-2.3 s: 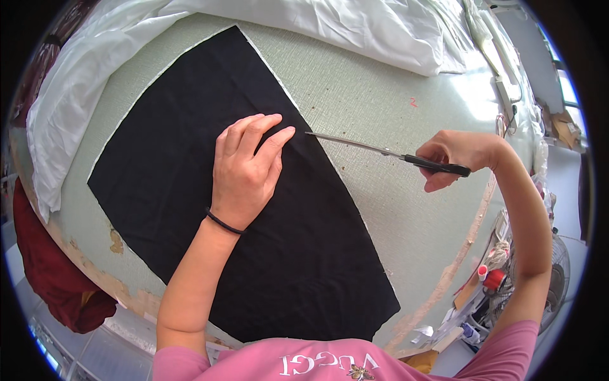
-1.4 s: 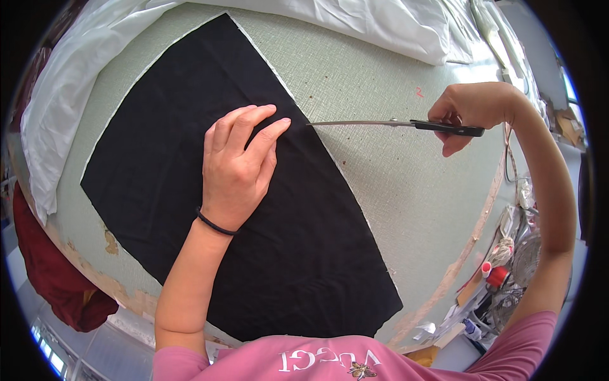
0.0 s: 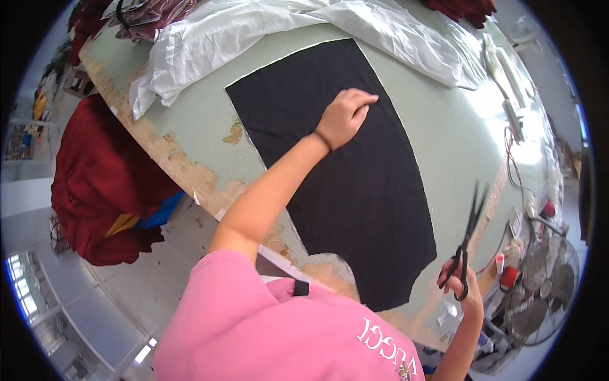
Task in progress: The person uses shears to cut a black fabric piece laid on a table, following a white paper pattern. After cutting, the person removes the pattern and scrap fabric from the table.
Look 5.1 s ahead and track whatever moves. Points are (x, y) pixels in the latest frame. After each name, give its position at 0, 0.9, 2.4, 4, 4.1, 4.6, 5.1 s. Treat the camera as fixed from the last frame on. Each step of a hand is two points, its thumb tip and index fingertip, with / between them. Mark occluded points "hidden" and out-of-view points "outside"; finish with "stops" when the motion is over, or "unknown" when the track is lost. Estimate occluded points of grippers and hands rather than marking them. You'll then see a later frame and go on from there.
black-handled shears: (464, 246) (241, 212) (199, 150) stops
left hand: (363, 110)/(373, 102) (221, 92)/(226, 87) (227, 102)/(235, 113) unknown
right hand: (446, 281)/(442, 269) (220, 230)/(223, 236) (178, 151)/(177, 160) stops

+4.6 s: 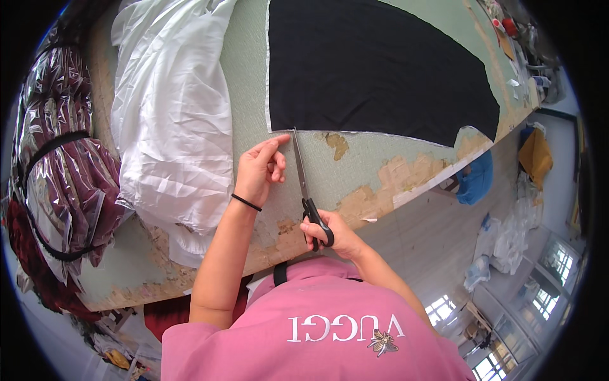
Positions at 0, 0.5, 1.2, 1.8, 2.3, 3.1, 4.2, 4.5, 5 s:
black-handled shears: (307, 199) (308, 198) (308, 196) (309, 196) (310, 197) (334, 220) (415, 182) (499, 54) outside
left hand: (275, 141)/(288, 138) (280, 150)/(283, 125) stops
right hand: (301, 225)/(305, 229) (301, 223)/(306, 228) (300, 223)/(307, 228) (301, 222)/(308, 227) (302, 222)/(309, 228) (323, 251)/(334, 251) (418, 231)/(421, 209) (514, 95)/(519, 81) outside

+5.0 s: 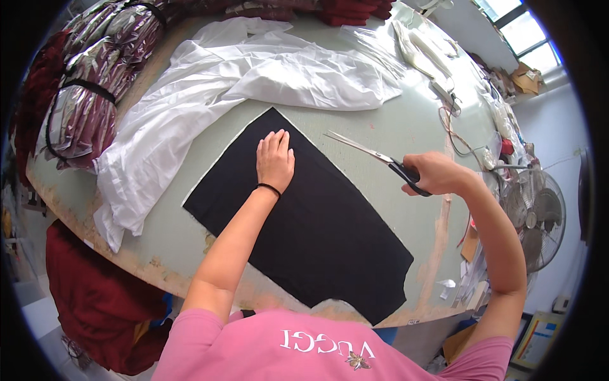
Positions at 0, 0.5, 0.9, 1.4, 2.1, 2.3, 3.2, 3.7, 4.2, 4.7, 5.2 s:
black-handled shears: (388, 161) (348, 126) (343, 133) (343, 126) (345, 122) (344, 122) (358, 292) (303, 331) (230, 310) (217, 297) (216, 289)
black fabric piece: (304, 219) (304, 219) (296, 218) (295, 223) (295, 229) (295, 231) (297, 213) stops
left hand: (290, 151)/(286, 133) (291, 153)/(292, 134) (292, 159)/(296, 141) (292, 160)/(297, 139) (292, 160)/(297, 140) (291, 160)/(297, 140) (223, 181)/(228, 162) (218, 219)/(233, 213) (213, 252)/(229, 255) (196, 233)/(212, 231) (207, 245)/(226, 247)
right hand: (406, 189)/(416, 176) (369, 141)/(375, 129) (366, 139)/(369, 129) (366, 132)/(367, 122) (368, 126)/(369, 116) (366, 124)/(368, 116) (343, 307)/(348, 309) (287, 344)/(290, 343) (217, 327)/(219, 328) (204, 311)/(206, 311) (202, 305)/(204, 305)

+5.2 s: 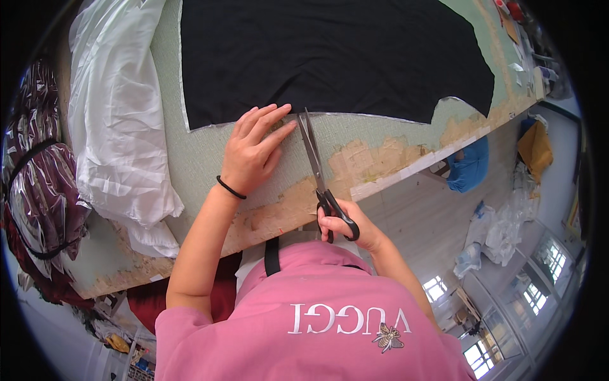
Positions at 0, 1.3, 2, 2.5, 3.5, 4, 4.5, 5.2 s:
black-handled shears: (321, 188) (320, 188) (321, 186) (321, 187) (319, 186) (319, 187) (322, 186) (370, 184)
right hand: (320, 221)/(321, 220) (318, 220)/(321, 220) (316, 219)/(321, 218) (314, 219)/(322, 220) (313, 217)/(320, 219) (312, 216)/(319, 220) (313, 217)/(320, 219) (357, 209)/(357, 211)

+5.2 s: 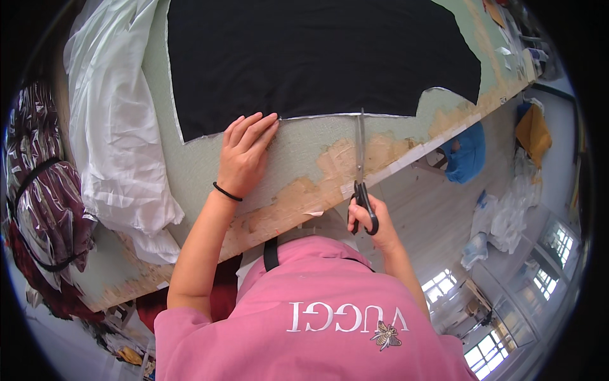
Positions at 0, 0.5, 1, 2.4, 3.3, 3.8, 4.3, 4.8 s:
black-handled shears: (361, 181) (369, 195) (374, 184) (371, 180) (372, 180) (370, 180) (370, 181) (377, 185)
left hand: (258, 144)/(277, 122) (277, 146)/(298, 130) (327, 138)/(352, 124) (327, 136)/(353, 116) stops
right hand: (350, 206)/(351, 209) (359, 222)/(362, 225) (366, 211)/(366, 213) (359, 207)/(365, 211) (361, 209)/(368, 210) (359, 208)/(365, 212) (359, 208)/(364, 211) (367, 213)/(371, 216)

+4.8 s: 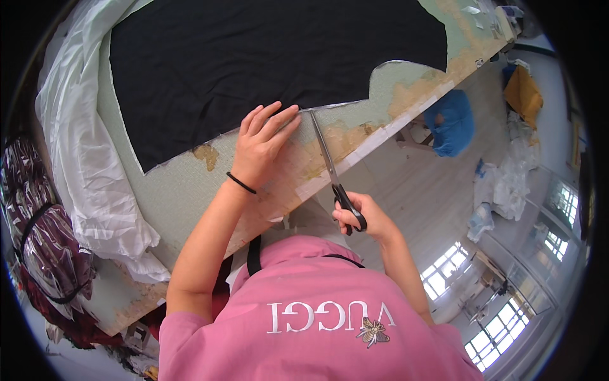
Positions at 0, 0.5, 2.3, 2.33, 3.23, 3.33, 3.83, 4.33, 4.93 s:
black-handled shears: (335, 181) (299, 204) (442, 106) (450, 95) outside (437, 1) outside stops
black fabric piece: (266, 55) (266, 55) (266, 55) (266, 55) (266, 55) (266, 55) (266, 55) (277, 61) (267, 68)
left hand: (276, 140)/(297, 118) (211, 158)/(224, 141) (225, 133)/(227, 118) (218, 128)/(220, 112) (400, 20)/(396, 15) (401, 24)/(398, 20) (395, 27)/(393, 25) (390, 18)/(386, 18) (384, 16)/(382, 21)
right hand: (332, 210)/(339, 213) (309, 235)/(312, 233) (411, 118)/(410, 120) (420, 107)/(417, 110) (438, 26)/(444, 18) (438, 27)/(444, 19) (396, 7)/(401, 5) stops

